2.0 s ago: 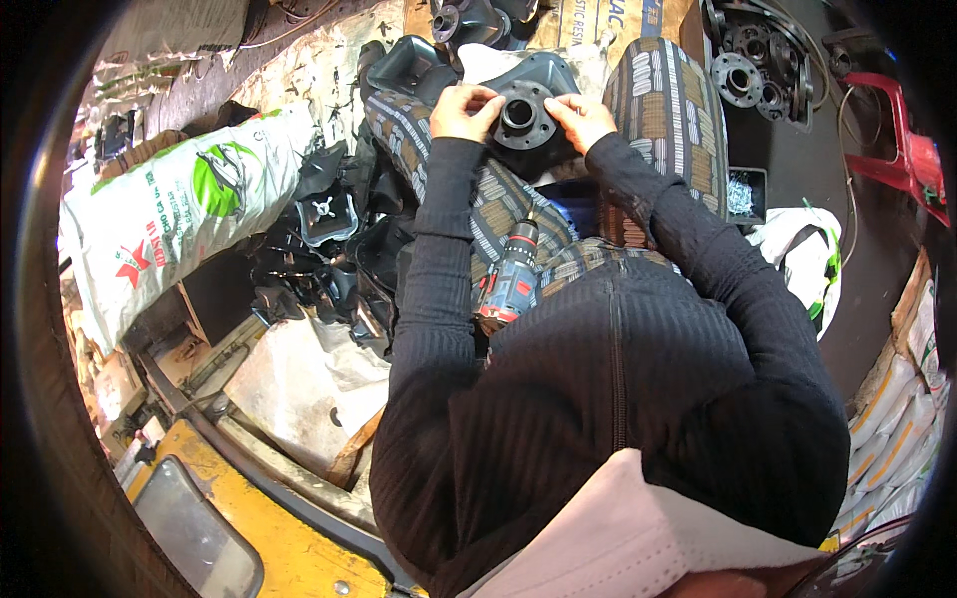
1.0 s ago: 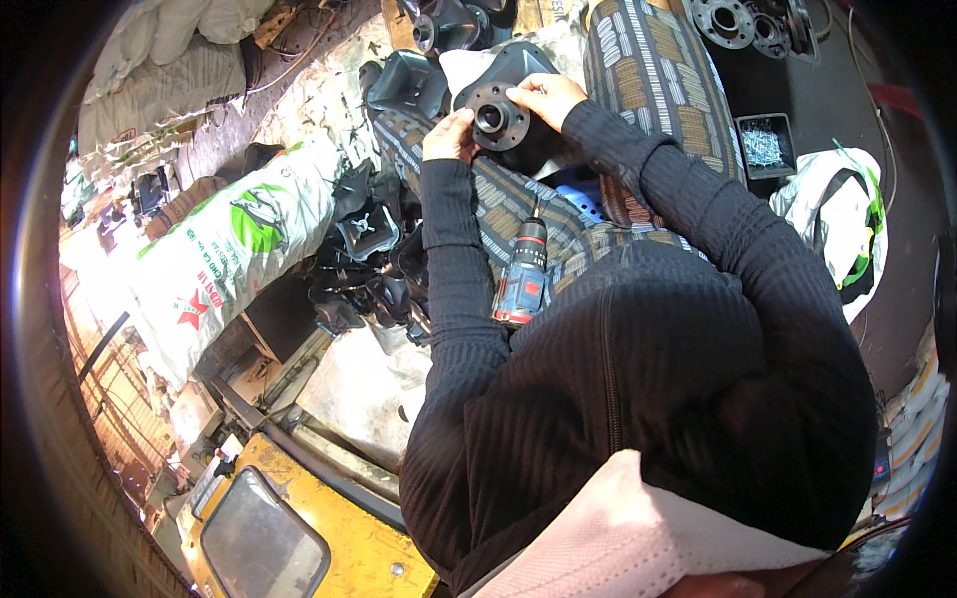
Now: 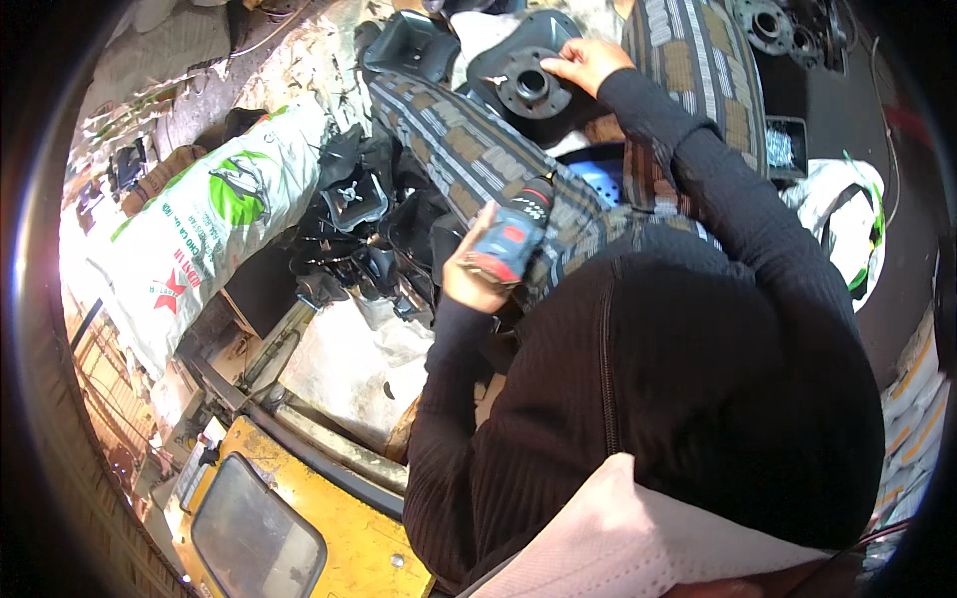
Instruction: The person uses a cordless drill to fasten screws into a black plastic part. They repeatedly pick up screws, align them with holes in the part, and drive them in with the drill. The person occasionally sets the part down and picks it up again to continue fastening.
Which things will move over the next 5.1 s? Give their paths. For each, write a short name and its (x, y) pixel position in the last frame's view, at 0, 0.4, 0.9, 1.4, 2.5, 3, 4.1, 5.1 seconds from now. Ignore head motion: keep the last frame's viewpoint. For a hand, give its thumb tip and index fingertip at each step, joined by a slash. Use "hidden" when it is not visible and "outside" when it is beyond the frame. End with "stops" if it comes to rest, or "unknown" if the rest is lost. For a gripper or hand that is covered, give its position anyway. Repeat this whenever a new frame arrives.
blue and red cordless drill: (508, 235) (411, 146) (416, 140) (433, 114) (436, 124) (444, 116) (488, 199) (493, 197)
black plastic square base: (526, 52) (533, 43) (534, 44) (536, 44) (538, 45) (540, 46) (547, 49) (547, 49)
left hand: (520, 259)/(499, 208) (441, 175)/(426, 166) (443, 169)/(434, 162) (452, 154)/(426, 124) (440, 157)/(446, 122) (440, 153)/(451, 123) (520, 224)/(515, 192) (516, 225)/(515, 192)
right hand: (541, 67)/(565, 65) (542, 68)/(566, 66) (543, 69)/(566, 71) (541, 69)/(565, 71) (540, 73)/(564, 72) (541, 75)/(565, 76) (583, 90)/(551, 85) (567, 102)/(562, 116)

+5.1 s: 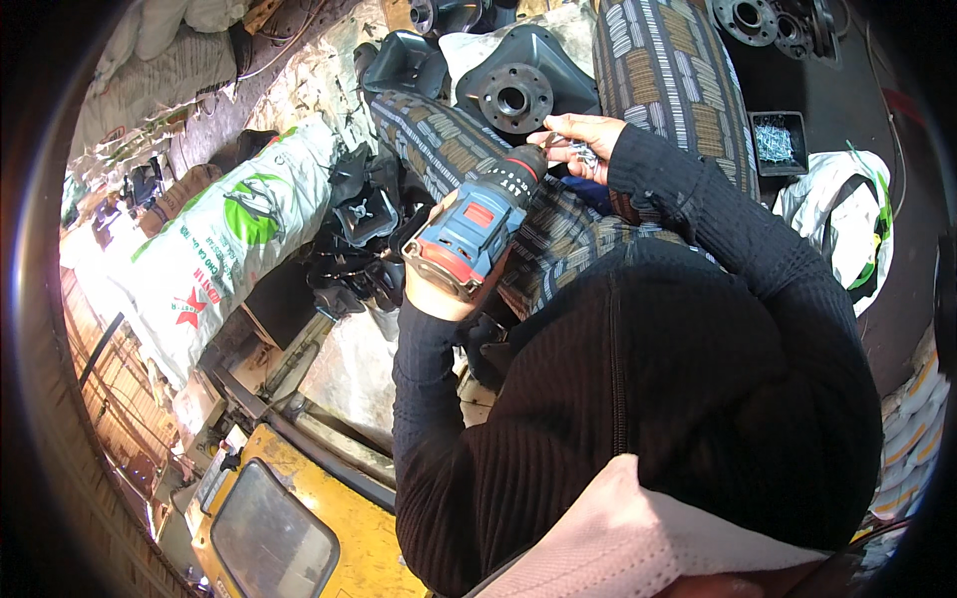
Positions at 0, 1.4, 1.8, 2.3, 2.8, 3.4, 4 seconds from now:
blue and red cordless drill: (474, 224) (472, 159) (488, 145) (456, 180) stops
handful of small silver screws: (582, 152) hidden (570, 137) (570, 132) (570, 127) (570, 133) (575, 108)
left hand: (501, 247)/(497, 216) (480, 202)/(469, 160) (483, 179)/(477, 143) (480, 203)/(485, 175) (475, 200)/(475, 173) (479, 208)/(480, 178) (479, 199)/(477, 170)
right hand: (549, 122)/(545, 136) (540, 129)/(540, 134) (541, 128)/(543, 131) (547, 119)/(547, 105) (541, 122)/(549, 125) (542, 130)/(554, 133) (549, 96)/(554, 96)

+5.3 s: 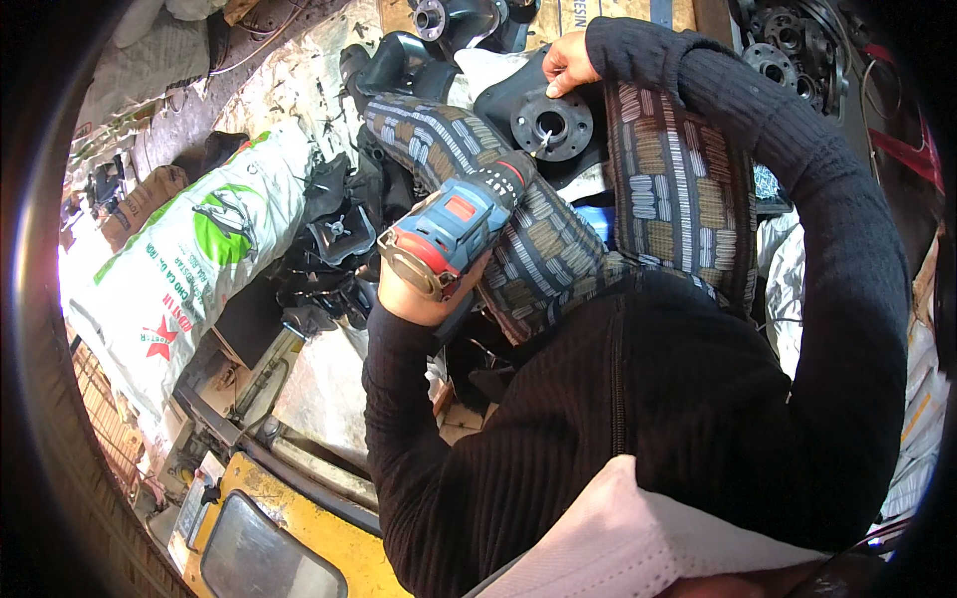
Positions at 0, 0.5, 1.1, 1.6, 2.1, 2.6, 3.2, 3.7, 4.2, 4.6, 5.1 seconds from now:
blue and red cordless drill: (456, 224) (448, 184) (453, 169) (470, 137) (461, 133) (474, 134) (484, 115) (512, 162) (488, 146) (495, 141) (486, 115)
black plastic square base: (535, 102) (546, 87) (551, 87) (556, 82) stops
left hand: (480, 253)/(478, 219) (474, 212)/(473, 182) (479, 205)/(476, 164) (486, 187)/(475, 134) (491, 183)/(485, 133) (479, 180)/(477, 142) (483, 174)/(471, 128) (505, 200)/(503, 139) (493, 190)/(483, 155) (484, 179)/(492, 137) (504, 163)/(487, 129)
right hand: (547, 99)/(560, 87) (579, 110)/(583, 93) (568, 119)/(589, 115) (563, 122)/(582, 115) (560, 123)/(576, 120) (561, 122)/(577, 119) (560, 120)/(576, 114) (561, 117)/(574, 111) (561, 113)/(572, 105) (560, 116)/(577, 110) (562, 109)/(570, 100)

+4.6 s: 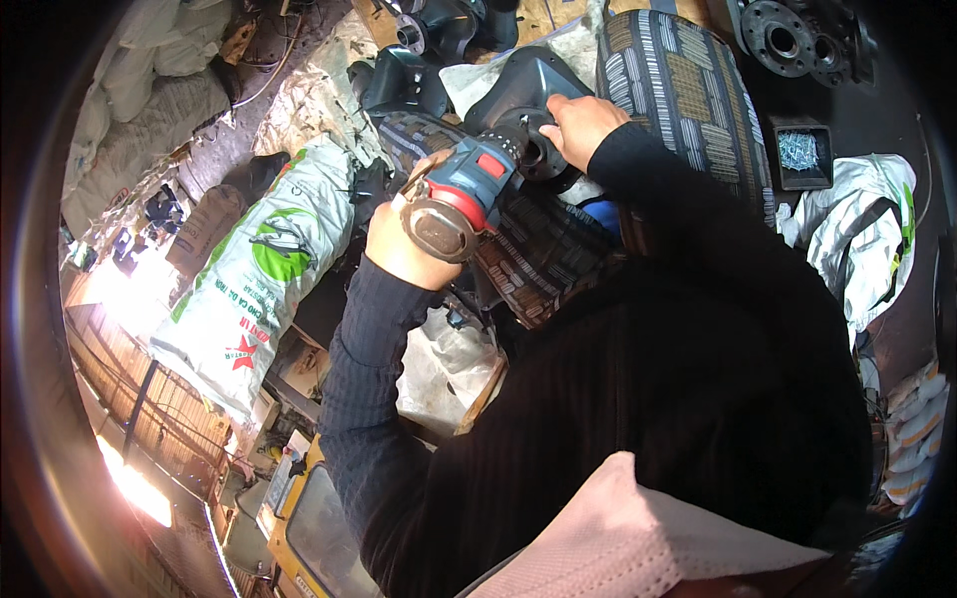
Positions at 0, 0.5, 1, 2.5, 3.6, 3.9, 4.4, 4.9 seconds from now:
blue and red cordless drill: (467, 188) (455, 157) (508, 265) (476, 251) (483, 235) (476, 267) (488, 266) (482, 245)
handful of small silver screws: hidden hidden (620, 183) (599, 198) (592, 210) (599, 204) (599, 203) hidden
left hand: (462, 226)/(463, 185) (479, 206)/(459, 176) (534, 320)/(522, 295) (503, 289)/(488, 263) (494, 261)/(490, 231) (513, 303)/(506, 281) (525, 309)/(516, 284) (517, 282)/(516, 260)
right hand: (543, 127)/(562, 115) (544, 120)/(554, 105) (601, 145)/(568, 141) (578, 170)/(558, 172) (561, 189)/(553, 186) (575, 170)/(567, 176) (573, 168)/(568, 175) (574, 163)/(559, 179)

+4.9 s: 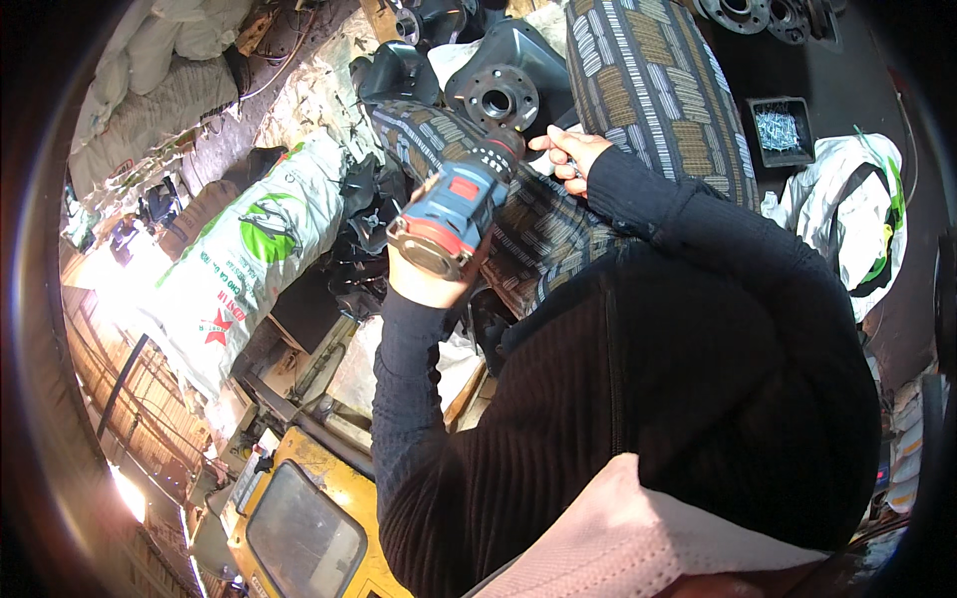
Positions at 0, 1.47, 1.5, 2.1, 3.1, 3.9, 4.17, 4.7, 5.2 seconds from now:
blue and red cordless drill: (455, 206) (519, 179) (526, 192) (560, 241) stops
black plastic square base: (513, 67) (508, 72) (508, 73) (413, 30) (419, 49) stops
round black flange with holes: (499, 100) (512, 97) (513, 98) (369, 33) (419, 75) stops
black plastic square base: hidden hidden hidden hidden (370, 187) (535, 90) (522, 94) stops
round black flange with holes: (736, 9) (736, 9) (736, 9) (736, 9) (736, 9) outside (543, 82) (523, 107) (523, 106)
left hand: (483, 227)/(482, 200) (516, 220)/(486, 170) (519, 237)/(488, 186) (442, 251)/(425, 238) (379, 189)/(376, 191) (559, 117)/(524, 96) (560, 121)/(523, 106) (547, 299)/(516, 239) (548, 291)/(515, 235)
right hand: (547, 127)/(534, 146) (531, 115)/(526, 118) (532, 115)/(531, 119) (383, 37)/(404, 36) (677, 117)/(659, 113) outside (581, 89)/(577, 73) (543, 115)/(544, 104) (538, 121)/(538, 107)

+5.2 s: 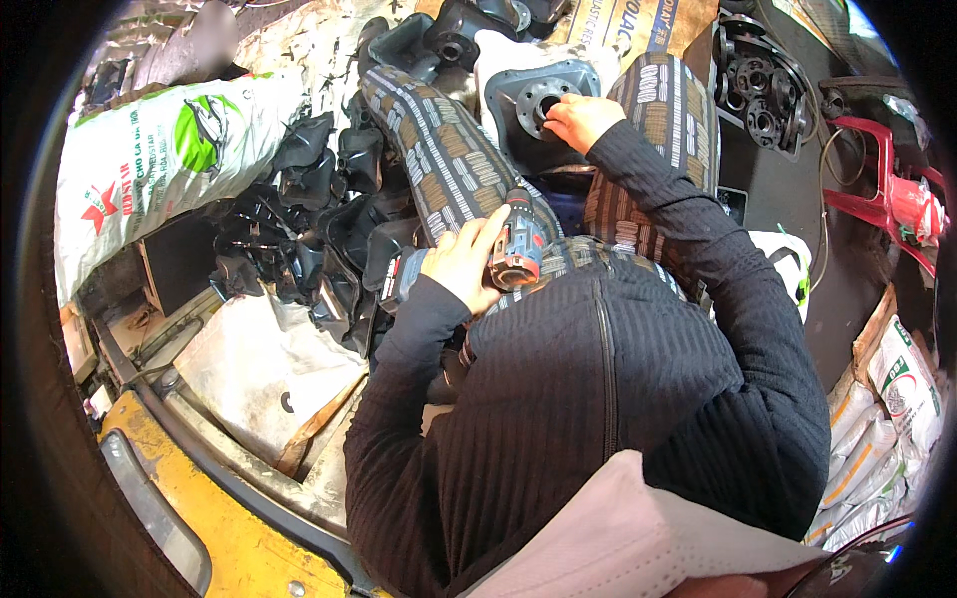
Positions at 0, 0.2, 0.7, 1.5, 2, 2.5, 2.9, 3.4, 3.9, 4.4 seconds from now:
blue and red cordless drill: (511, 247) (501, 240) (462, 217) (442, 218) (452, 223) (460, 242) (457, 241) (425, 190) (427, 142) (407, 109)
handful of small silver screws: hidden hidden (590, 157) (585, 171) (581, 167) (573, 170) (574, 168) hidden hidden hidden
left hand: (503, 283)/(498, 211) (497, 261)/(490, 202) (503, 240)/(491, 175) (486, 243)/(481, 197) (493, 242)/(482, 182) (488, 240)/(474, 169) (483, 236)/(472, 175) (477, 195)/(478, 156) (463, 158)/(462, 123) (462, 134)/(452, 99)
right hand: (551, 127)/(554, 118) (558, 111)/(551, 102) (591, 121)/(557, 113) (570, 136)/(543, 140) (567, 128)/(543, 135) (555, 131)/(535, 144) (552, 131)/(531, 149) (581, 143)/(565, 144) (551, 137)/(550, 151) (548, 133)/(543, 142)

